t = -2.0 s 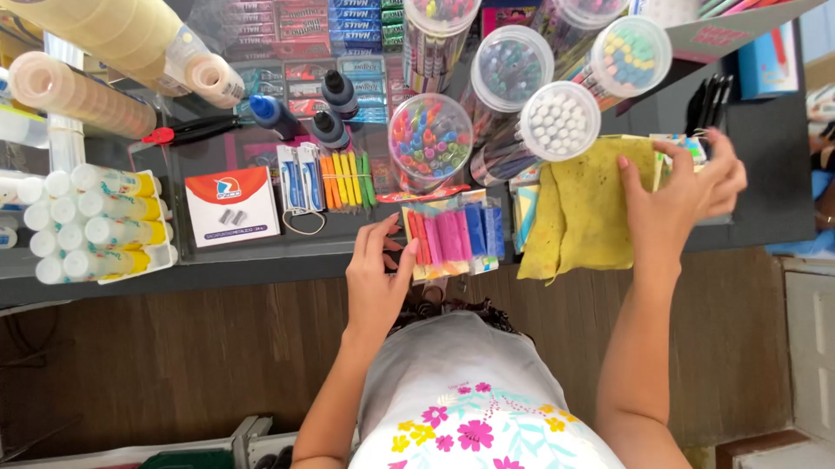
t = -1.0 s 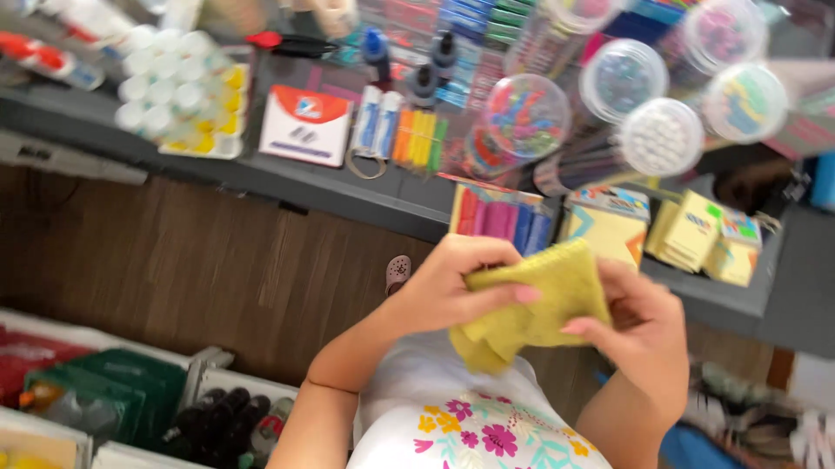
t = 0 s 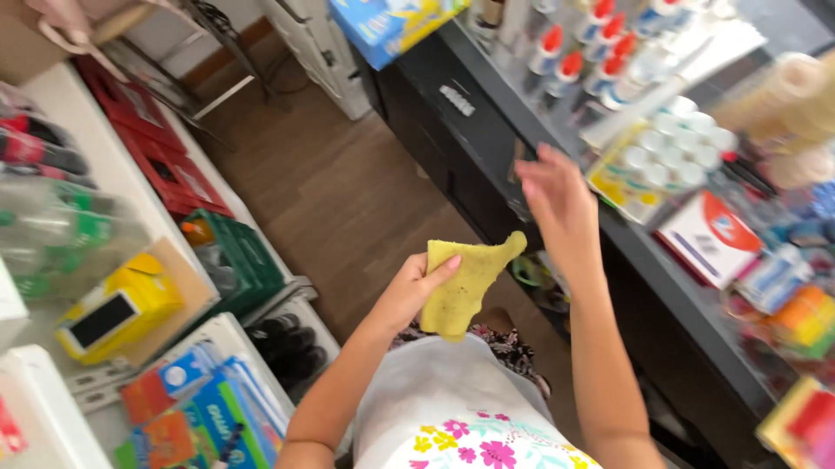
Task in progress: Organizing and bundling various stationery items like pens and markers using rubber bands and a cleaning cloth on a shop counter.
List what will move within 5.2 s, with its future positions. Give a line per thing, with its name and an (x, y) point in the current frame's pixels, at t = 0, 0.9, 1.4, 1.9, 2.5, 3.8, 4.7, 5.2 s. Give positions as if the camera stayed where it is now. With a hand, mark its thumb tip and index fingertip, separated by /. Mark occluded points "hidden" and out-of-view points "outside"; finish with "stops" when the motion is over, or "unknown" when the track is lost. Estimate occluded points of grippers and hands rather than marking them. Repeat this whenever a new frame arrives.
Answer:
yellow cleaning cloth: (463, 280) (397, 120) (476, 187) (497, 258) (444, 204) (651, 322) outside outside
brown spray bottle with black top: (488, 16) outside (517, 220) (505, 322) (611, 258) (734, 170) stops
red wrapped packet: (796, 385) (796, 385) (796, 385) (796, 385) (796, 385) (796, 385) (790, 384) (775, 383)
left hand: (467, 258)/(467, 268) (403, 110)/(410, 110) (457, 194)/(488, 175) (482, 258)/(520, 247) (448, 193)/(459, 189) (669, 321)/(661, 315) (806, 434)/outside (802, 447)/(823, 366)
right hand: (529, 187)/(541, 149) (482, 33)/outside (498, 216)/(513, 212) (506, 306)/(531, 304) (656, 265)/(634, 239) (628, 343)/(617, 325) outside outside

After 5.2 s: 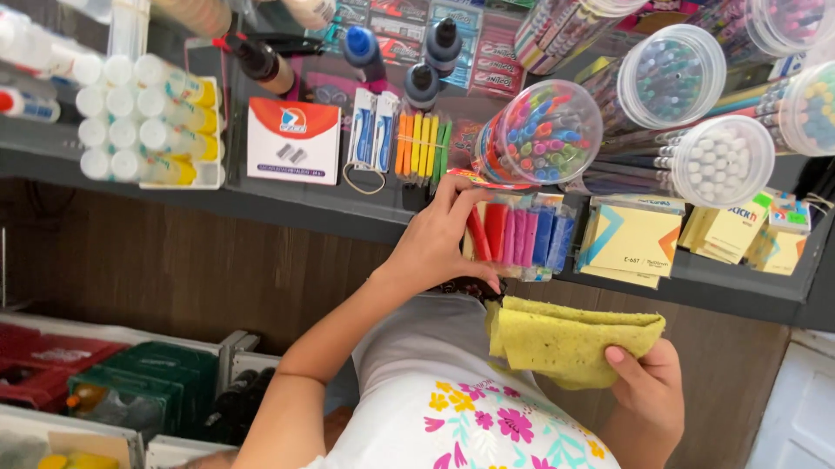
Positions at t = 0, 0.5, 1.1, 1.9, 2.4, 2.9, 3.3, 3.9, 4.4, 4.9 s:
yellow cleaning cloth: (571, 341) (616, 319) (547, 262) (570, 367) (528, 349) (490, 344) (521, 359) (536, 350) (537, 349) (534, 369)
red wrapped packet: (478, 233) (464, 234) (476, 272) (506, 367) (522, 334) (481, 303) (471, 242) (459, 225) (458, 221) (456, 218)
red wrapped packet: (494, 231) (494, 231) (494, 231) (494, 231) (494, 231) (494, 231) (494, 231) (494, 231) (498, 232) (472, 257)
left hand: (504, 288)/(489, 199) (475, 260)/(455, 243) (528, 300)/(534, 260) (519, 378)/(525, 371) (537, 329)/(546, 325) (478, 285)/(478, 279) (484, 221)/(474, 198) (491, 222)/(467, 200) (509, 277)/(505, 199) (446, 267)/(467, 255)
right hand: (616, 350)/(607, 331) (664, 338)/(661, 306) (537, 327)/(526, 284) (641, 348)/(607, 308) (567, 309)/(529, 284) (483, 337)/(493, 335) (528, 335)/(530, 345) (546, 322)/(542, 328) (562, 321)/(541, 312) (561, 371)/(545, 353)

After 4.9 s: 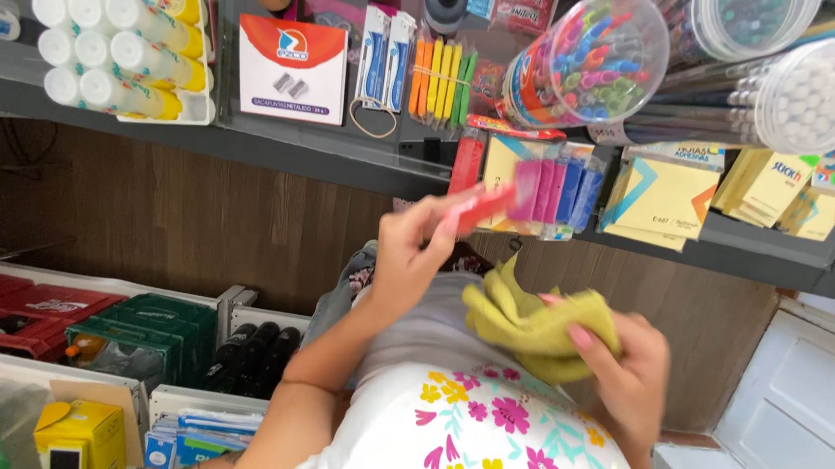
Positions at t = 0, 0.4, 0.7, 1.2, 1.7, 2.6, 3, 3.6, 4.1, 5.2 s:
yellow cleaning cloth: (541, 326) (742, 351) (614, 284) (634, 349) (585, 338) (531, 333) (541, 285) (579, 300) (596, 291) (603, 211)
red wrapped packet: (483, 206) (535, 305) (530, 319) (520, 342) (647, 408) (519, 230) (484, 182) (481, 162) (480, 148) (480, 148)
pink wrapped packet: (526, 190) (526, 190) (526, 190) (526, 190) (526, 190) (526, 190) (526, 190) (526, 190) (539, 165) (520, 279)
left hand: (455, 216)/(477, 203) (499, 278)/(541, 288) (547, 300)/(565, 310) (458, 298)/(488, 306) (563, 377)/(530, 332) (540, 298)/(564, 274) (482, 190)/(511, 137) (532, 232)/(547, 147) (519, 208)/(539, 163) (514, 262)/(562, 221)
right hand: (571, 328)/(554, 310) (606, 423)/(598, 396) (560, 362)/(559, 307) (718, 411)/(707, 321) (704, 407)/(661, 365) (534, 291)/(548, 289) (567, 261)/(547, 249) (628, 295)/(606, 286) (662, 286)/(645, 278) (539, 307)/(542, 249)

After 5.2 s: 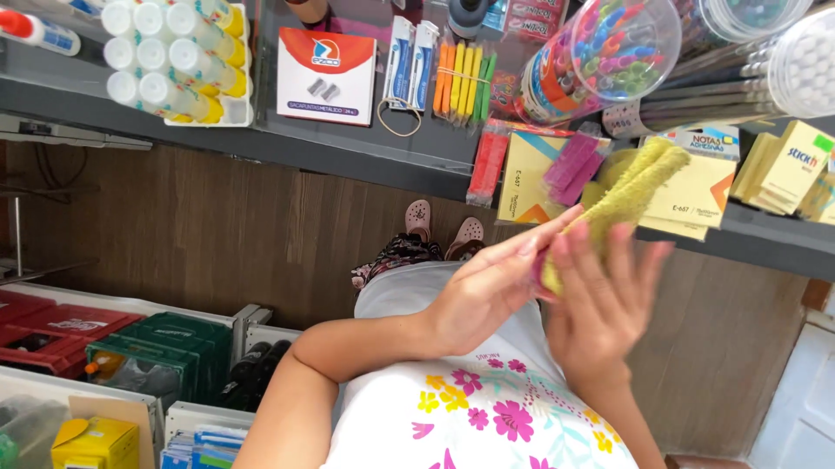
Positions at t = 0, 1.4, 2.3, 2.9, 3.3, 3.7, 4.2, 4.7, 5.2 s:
yellow cleaning cloth: (616, 202) (576, 255) (548, 314) (559, 319) (571, 322) (597, 320) (712, 310) (687, 254) (631, 235)
pink wrapped packet: (540, 271) (605, 285) (474, 166) (481, 165) stops
pink wrapped packet: (570, 162) (570, 162) (570, 162) (570, 162) (570, 162) (571, 154) (606, 240) (603, 254) (599, 269)
left hand: (535, 251)/(576, 215) (579, 268)/(528, 196) (479, 180)/(464, 159) (494, 178)/(483, 146) (504, 185)/(474, 144) (577, 181)/(559, 141) (589, 258)/(592, 216) (622, 323)/(644, 281) (586, 299)/(603, 244)
right hand: (561, 297)/(560, 241) (594, 286)/(609, 248) (545, 280)/(534, 275) (555, 282)/(541, 283) (562, 285)/(547, 283) (614, 274)/(589, 275) (788, 306)/(812, 330) (657, 354)/(629, 321) (624, 320)/(593, 289)

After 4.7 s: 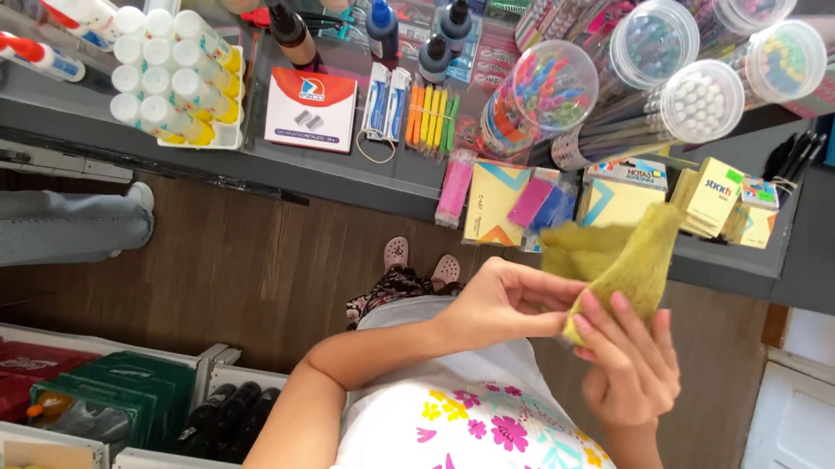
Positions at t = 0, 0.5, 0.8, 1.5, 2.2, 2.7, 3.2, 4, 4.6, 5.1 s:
yellow cleaning cloth: (620, 261) (573, 244) (573, 224) (512, 265) (571, 259) (538, 296) (543, 294) (653, 300) (628, 237) (591, 248)
pink wrapped packet: (551, 262) (548, 274) (547, 281) (544, 283) (552, 284) (457, 192) (454, 188) stops
pink wrapped packet: (530, 202) (530, 202) (530, 202) (530, 202) (530, 202) (530, 202) (530, 202) (527, 194) (607, 267) (558, 287)
left hand: (570, 323)/(589, 287) (537, 301)/(552, 255) (535, 323)/(554, 271) (520, 280)/(457, 273) (533, 327)/(546, 276) (470, 204)/(452, 189) (464, 183)/(444, 146) (517, 210)/(527, 206) (598, 279)/(599, 250) (559, 249)/(580, 221)
right hand: (600, 350)/(577, 324) (569, 318)/(544, 294) (570, 306)/(557, 287) (554, 299)/(546, 277) (588, 324)/(606, 325) (563, 301)/(581, 300) (572, 298)/(588, 303) (738, 299)/(745, 328) (637, 268)/(663, 263) (576, 272)/(578, 260)

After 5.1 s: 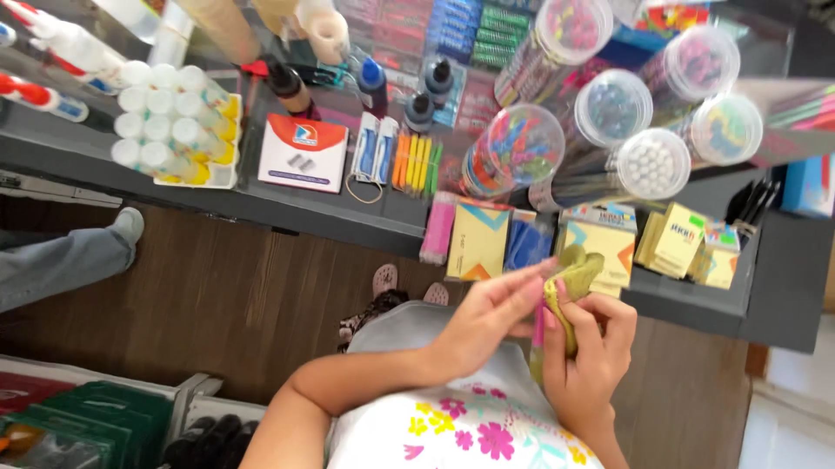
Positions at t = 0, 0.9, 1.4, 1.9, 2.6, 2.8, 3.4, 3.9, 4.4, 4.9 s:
yellow cleaning cloth: (569, 289) (504, 302) (503, 248) (494, 259) (536, 279) (529, 251) (519, 241) (541, 295) (628, 332) (635, 333)
pink wrapped packet: (539, 326) (463, 330) (480, 304) (483, 236) (539, 273) (532, 265) (487, 242) (443, 239) (445, 221) (438, 225)
left hand: (540, 289)/(559, 262) (461, 266)/(500, 258) (479, 286)/(508, 245) (472, 254)/(487, 220) (527, 281)/(529, 256) (524, 289)/(529, 258) (472, 248)/(498, 237) (450, 233)/(447, 211) (453, 224)/(440, 209) (523, 261)/(515, 232)
right hand: (555, 312)/(558, 300) (486, 333)/(485, 313) (505, 277)/(509, 253) (486, 303)/(483, 277) (568, 310)/(570, 270) (548, 300)/(555, 265) (511, 298)/(488, 278) (621, 337)/(595, 315) (716, 368)/(694, 337) (723, 362)/(699, 341)

